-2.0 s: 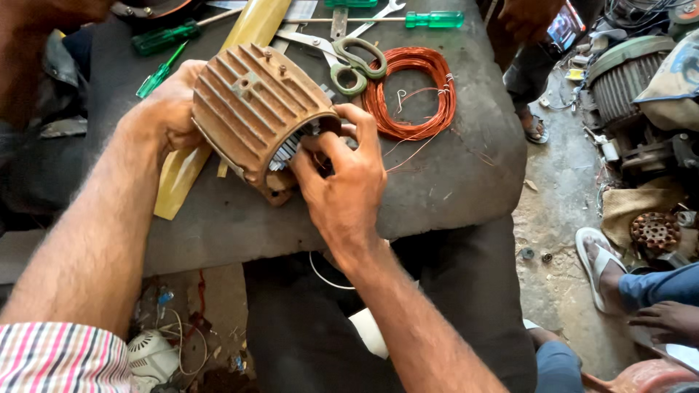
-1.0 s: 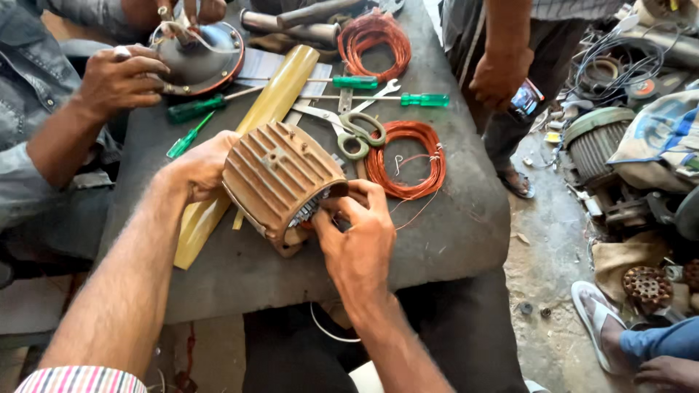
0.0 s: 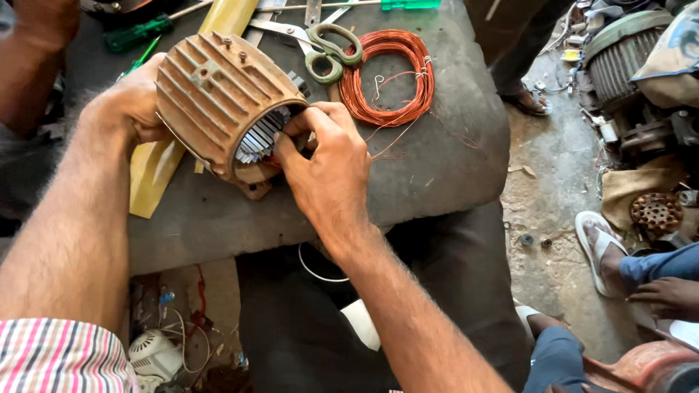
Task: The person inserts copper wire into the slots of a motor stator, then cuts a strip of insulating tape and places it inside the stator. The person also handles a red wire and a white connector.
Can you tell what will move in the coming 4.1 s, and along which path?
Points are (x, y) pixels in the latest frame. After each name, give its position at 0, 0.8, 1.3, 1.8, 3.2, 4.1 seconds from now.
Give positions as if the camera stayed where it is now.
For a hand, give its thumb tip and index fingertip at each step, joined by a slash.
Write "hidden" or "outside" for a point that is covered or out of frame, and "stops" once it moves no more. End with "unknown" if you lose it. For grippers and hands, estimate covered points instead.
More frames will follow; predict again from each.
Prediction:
rusty finned motor stator: (227, 107) (223, 104) (228, 95) (214, 95) (228, 106) (232, 103)
small copper wire winding: (271, 163) hidden hidden hidden hidden (290, 144)
left hand: (210, 95)/(215, 85) (194, 82)/(203, 54) (206, 91)/(213, 85) (206, 107)/(210, 103) (215, 85)/(222, 74) (208, 90)/(211, 68)
right hand: (279, 140)/(293, 132) (281, 159)/(278, 129) (293, 142)/(299, 118) (289, 137)/(306, 116) (295, 138)/(315, 129) (311, 184)/(312, 165)

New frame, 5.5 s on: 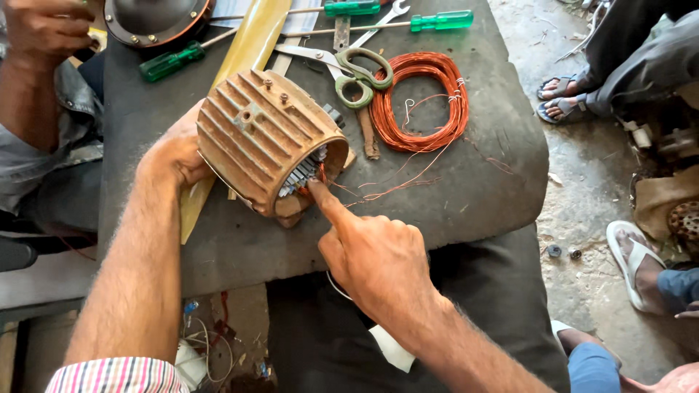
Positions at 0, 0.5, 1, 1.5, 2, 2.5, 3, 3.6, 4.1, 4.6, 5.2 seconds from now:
rusty finned motor stator: (269, 140) (262, 132) (241, 123) (240, 122) (236, 122) (240, 122) (234, 120) (250, 128) (256, 135) (239, 124) (239, 125)
small copper wire winding: (317, 179) (312, 195) hidden hidden hidden hidden hidden (311, 197) hidden hidden (326, 182)
left hand: (240, 116)/(243, 103) (234, 116)/(236, 103) (224, 96)/(235, 94) (231, 98)/(240, 108) (213, 103)/(228, 104) (227, 92)/(242, 103) (230, 99)/(242, 106) (229, 101)/(238, 108) (239, 126)/(254, 100) (223, 104)/(234, 114) (226, 106)/(245, 106)
right hand: (332, 237)/(319, 177) (323, 177)/(333, 160) (321, 177)/(332, 152) (320, 173)/(325, 167) (305, 174)/(304, 178) (307, 178)/(308, 160) (312, 177)/(323, 161) (323, 182)/(331, 168) (313, 180)/(315, 159) (302, 185)/(297, 184) (318, 175)/(337, 169)

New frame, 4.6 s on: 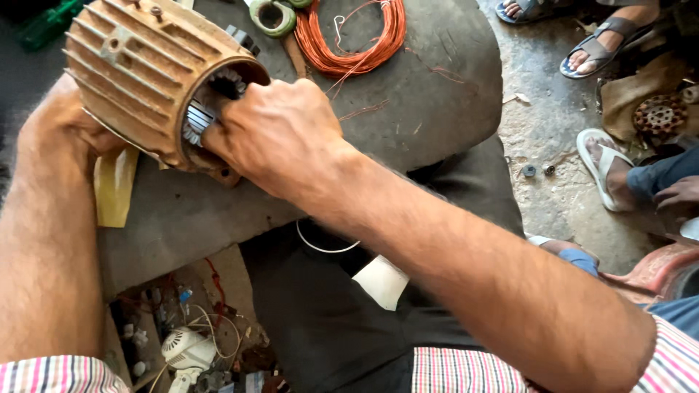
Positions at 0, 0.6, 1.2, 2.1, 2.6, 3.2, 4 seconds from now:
rusty finned motor stator: (162, 81) (161, 83) (175, 80) (180, 76) (158, 77) (158, 78) (179, 77)
small copper wire winding: hidden (250, 120) (240, 125) (241, 133) (234, 136) (237, 138) hidden
left hand: (134, 59)/(153, 70) (138, 60)/(163, 58) (141, 51)/(160, 53) (171, 107)/(164, 74) (138, 38)/(152, 47) (149, 54)/(160, 54) (150, 60)/(161, 60)
right hand: (234, 134)/(232, 135) (239, 114)/(259, 103) (273, 135)/(263, 113) (250, 109)/(256, 95) (237, 108)/(243, 91) (242, 109)/(245, 92) (221, 137)/(227, 123)

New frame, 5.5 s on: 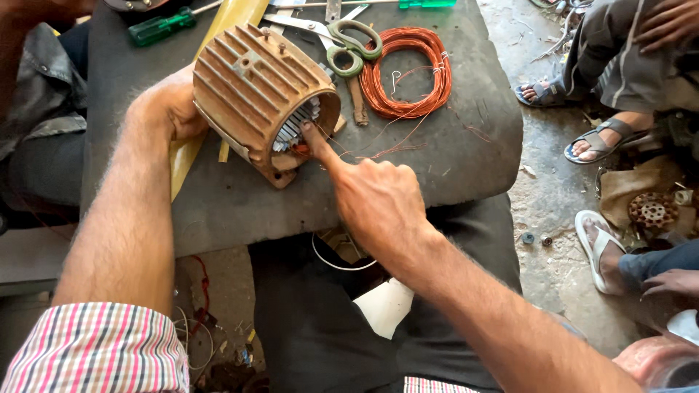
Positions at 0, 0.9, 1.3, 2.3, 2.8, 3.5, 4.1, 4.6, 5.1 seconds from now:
rusty finned motor stator: (264, 96) (267, 109) (268, 112) (270, 110) (271, 111) (252, 138) (296, 140) (294, 136) (304, 132)
small copper wire winding: (301, 146) (307, 150) (289, 153) (290, 156) (291, 148) (309, 173) (322, 193) (315, 189) (312, 192)
left hand: (243, 86)/(249, 79) (246, 87)/(255, 75) (245, 93)/(256, 75) (245, 85)/(258, 80) (214, 73)/(240, 74) (219, 178)/(220, 159) (436, 196)/(363, 167) (321, 224)/(304, 189) (316, 203)/(317, 189)
right hand: (352, 180)/(313, 115) (339, 202)/(326, 149) (322, 180)/(304, 158) (310, 157)/(303, 149) (327, 169)/(331, 142) (235, 129)/(311, 67) (208, 50)/(228, 92) (353, 165)/(361, 162) (342, 201)/(330, 186)

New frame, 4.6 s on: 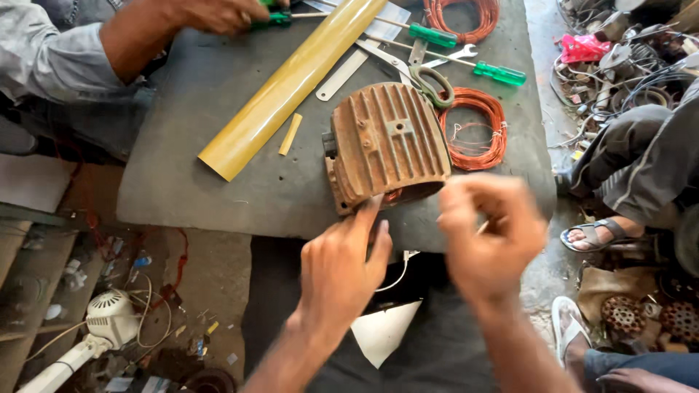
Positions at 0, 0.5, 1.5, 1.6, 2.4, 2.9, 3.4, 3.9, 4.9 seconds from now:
green-handled scissors: (407, 70) (407, 70) (407, 70) (407, 70) (409, 68) (479, 146) (257, 220) (246, 208) (250, 206)
rolled yellow insulation sheet: (295, 79) (295, 79) (295, 79) (295, 79) (295, 59) (273, 62) (283, 70) (286, 69) (291, 70)
left hand: (383, 229)/(377, 193) (379, 209)/(382, 197) (232, 155)/(181, 132) (222, 155)/(175, 149) (207, 138)/(216, 139) (191, 140)/(182, 132) (191, 144)/(186, 135) stops
right hand: (452, 186)/(460, 185) (403, 214)/(398, 198) (413, 237)/(420, 224) (412, 246)/(420, 235) (423, 101)/(436, 87) (420, 213)/(434, 211) (258, 254)/(283, 271) (246, 242)/(273, 254) (258, 246)/(274, 256)

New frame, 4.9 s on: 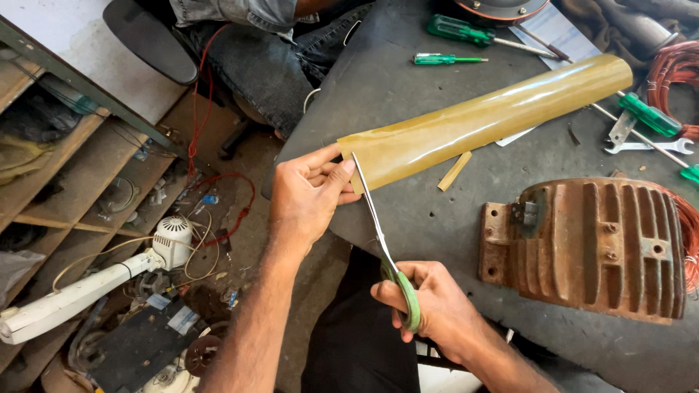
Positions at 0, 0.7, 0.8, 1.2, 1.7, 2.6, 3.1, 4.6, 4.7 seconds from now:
green-handled scissors: (384, 247) (371, 215) (372, 215) (375, 228) (446, 370) outside outside (482, 215) (482, 215)
small yellow insulation strip: hidden hidden hidden (344, 164) (413, 286) (432, 332) (426, 317) outside outside
left hand: (353, 161)/(347, 143) (349, 162)/(345, 141) (349, 161)/(345, 141) (344, 161)/(341, 145) (406, 289)/(419, 278) (444, 342)/(444, 326) (430, 328)/(432, 312) outside outside
right hand: (374, 287)/(385, 303) (364, 253)/(375, 270) (367, 254)/(374, 272) (363, 258)/(375, 282) outside outside outside outside outside

